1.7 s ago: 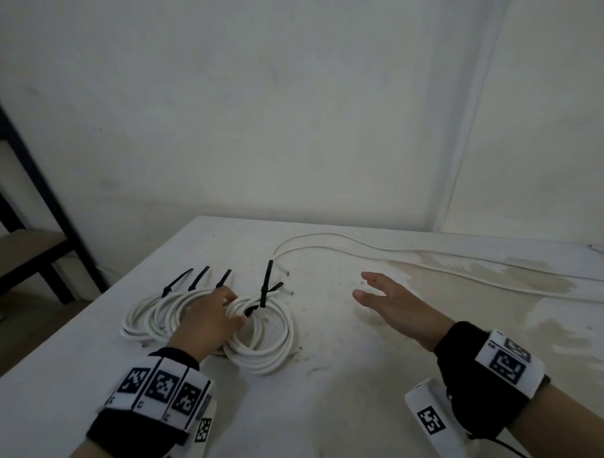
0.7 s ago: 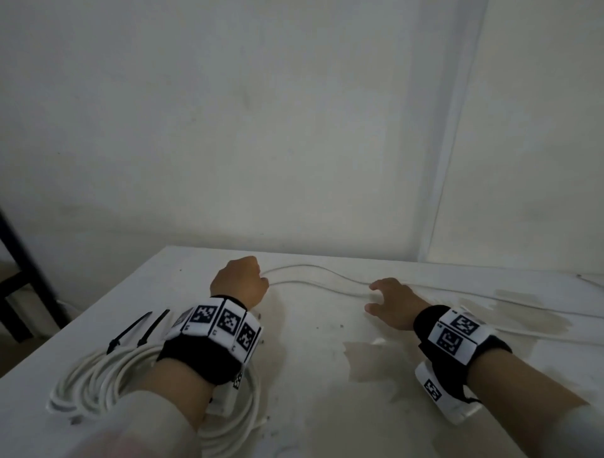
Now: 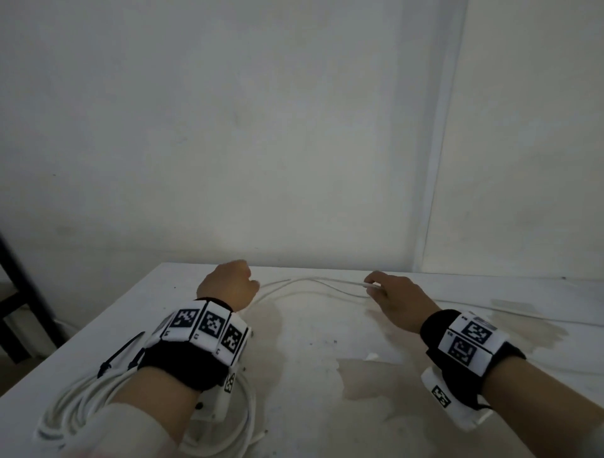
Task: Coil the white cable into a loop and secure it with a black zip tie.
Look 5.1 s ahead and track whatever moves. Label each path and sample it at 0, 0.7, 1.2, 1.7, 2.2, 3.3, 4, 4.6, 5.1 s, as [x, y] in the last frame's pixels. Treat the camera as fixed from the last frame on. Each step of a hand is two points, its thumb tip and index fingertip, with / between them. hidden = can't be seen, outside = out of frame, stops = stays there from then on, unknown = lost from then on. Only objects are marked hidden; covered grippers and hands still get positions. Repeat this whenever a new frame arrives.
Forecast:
white cable: [349, 282] [477, 225] [495, 287] [472, 425] [489, 443] outside outside [487, 442] [502, 435]
left hand: [254, 277]/[245, 273] [349, 248]/[335, 269] [312, 267]/[329, 284] [343, 293]/[361, 299] [386, 339]/[408, 387] [374, 326]/[391, 355] [384, 318]/[386, 352] [343, 329]/[363, 347] [391, 342]/[393, 353]
right hand: [369, 283]/[365, 282] [466, 225]/[457, 228] [532, 279]/[516, 277] [462, 406]/[442, 387] [416, 326]/[408, 332] [411, 325]/[390, 330] [403, 321]/[391, 344] [412, 324]/[409, 341] [422, 322]/[424, 341]

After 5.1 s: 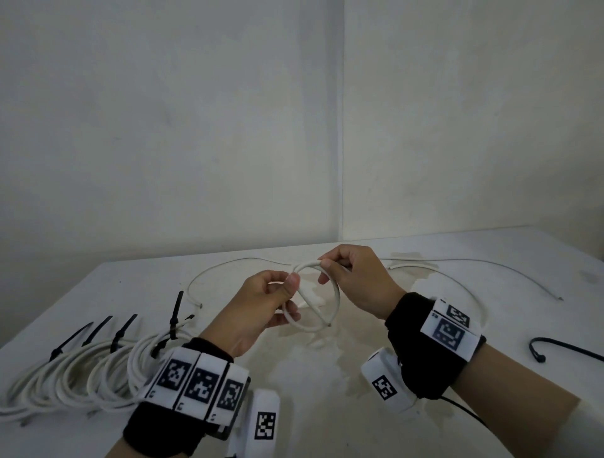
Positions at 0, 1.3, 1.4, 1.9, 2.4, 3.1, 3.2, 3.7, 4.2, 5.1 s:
white cable: [311, 266] [318, 262] [319, 261] [319, 258] [320, 257] [272, 247] [268, 252] [294, 267] [323, 303] [334, 315]
left hand: [297, 272]/[300, 281] [287, 275]/[302, 299] [286, 275]/[299, 300] [291, 272]/[309, 287] [291, 266]/[308, 284] [226, 254]/[237, 269] [231, 254]/[241, 270] [280, 277]/[298, 289] [295, 274]/[299, 296] [293, 264]/[303, 290]
right hand: [320, 258]/[319, 268] [336, 261]/[333, 268] [336, 261]/[334, 268] [336, 259]/[336, 266] [334, 256]/[332, 262] [362, 284]/[367, 283] [358, 304]/[350, 297] [283, 300]/[283, 303] [303, 262]/[301, 264] [308, 256]/[315, 274]

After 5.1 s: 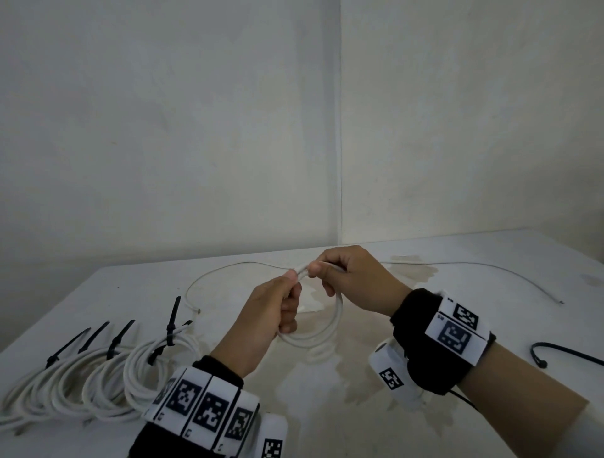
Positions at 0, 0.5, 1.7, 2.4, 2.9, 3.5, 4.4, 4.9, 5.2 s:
white cable: [332, 321] [299, 286] [303, 268] [340, 322] [342, 319] [331, 306] [317, 299] [324, 321] [338, 334]
left hand: [291, 269]/[300, 297] [249, 260]/[256, 279] [283, 274]/[293, 288] [296, 291]/[309, 315] [295, 278]/[302, 308] [278, 270]/[286, 297] [265, 273]/[275, 298] [264, 283]/[288, 301] [268, 289]/[299, 302]
right hand: [306, 262]/[313, 280] [346, 269]/[338, 279] [285, 323]/[286, 324] [317, 271]/[316, 274] [319, 266]/[315, 267] [325, 271]/[314, 282] [308, 320]/[305, 292] [321, 278]/[310, 272] [325, 277]/[309, 272]

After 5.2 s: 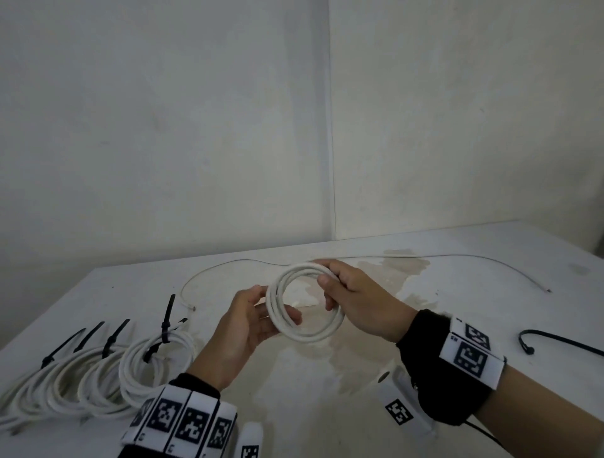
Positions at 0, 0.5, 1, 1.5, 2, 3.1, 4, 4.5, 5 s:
white cable: [329, 326] [335, 336] [353, 355] [373, 348] [439, 360] [438, 328] [345, 343] [335, 344] [347, 343]
black zip tie: [561, 338] [561, 338] [561, 338] [561, 338] [561, 338] [494, 287] [355, 311] [345, 310] [336, 281]
left hand: [260, 284]/[291, 296] [289, 268]/[289, 301] [313, 284]/[308, 316] [325, 283]/[337, 315] [395, 285]/[397, 313] [387, 278]/[395, 303] [323, 281]/[333, 309] [310, 275]/[325, 279] [316, 274]/[331, 281]
right hand: [316, 271]/[301, 266] [324, 270]/[303, 272] [325, 284]/[308, 288] [361, 277]/[339, 280] [425, 282]/[398, 287] [490, 283]/[485, 282] [352, 303]/[370, 300] [348, 309]/[334, 306] [338, 294]/[339, 299]

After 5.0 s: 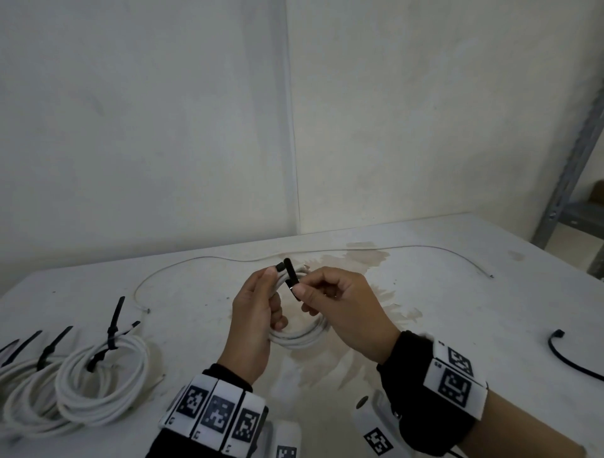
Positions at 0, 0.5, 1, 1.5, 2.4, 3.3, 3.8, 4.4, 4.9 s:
white cable: [304, 336] [307, 341] [304, 340] [297, 338] [324, 354] [314, 351] [279, 353] [213, 373] [174, 380]
black zip tie: [292, 275] [295, 283] [294, 288] [288, 283] [311, 270] [304, 254] [265, 265] [215, 291] [171, 315]
left hand: [274, 269]/[288, 275] [277, 266]/[295, 275] [278, 267]/[291, 277] [279, 266]/[290, 271] [303, 288]/[310, 295] [301, 281]/[303, 297] [240, 272]/[253, 294] [159, 328]/[169, 314] [117, 343]/[125, 332]
right hand: [294, 288]/[294, 293] [297, 285]/[311, 306] [294, 288]/[307, 308] [283, 273]/[291, 291] [315, 226]/[310, 239] [292, 253]/[306, 274] [269, 273]/[267, 304] [210, 301]/[195, 319] [170, 326]/[171, 317]

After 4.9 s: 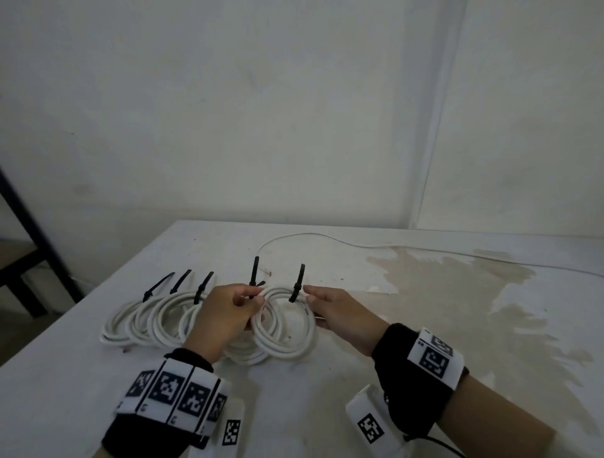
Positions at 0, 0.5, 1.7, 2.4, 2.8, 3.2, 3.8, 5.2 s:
white cable: [300, 345] [298, 344] hidden hidden hidden [307, 329] stops
black zip tie: [298, 283] [293, 292] [290, 296] [290, 296] [290, 296] [290, 296] [290, 296] hidden
white cable: [411, 248] [411, 248] [345, 240] [360, 196] [383, 178] [392, 201] [387, 235] [404, 275]
left hand: [260, 297]/[265, 289] [255, 299]/[257, 298] [299, 219]/[294, 222] [331, 195]/[328, 202] [305, 177]/[297, 197] [313, 188]/[322, 201] [278, 197]/[296, 206] [406, 261]/[409, 278]
right hand: [304, 295]/[300, 285] [328, 286]/[329, 279] [354, 255]/[357, 241] [389, 182]/[391, 190] [468, 167]/[468, 179] [472, 208]/[466, 208] [471, 261]/[455, 251] [428, 240]/[424, 254]

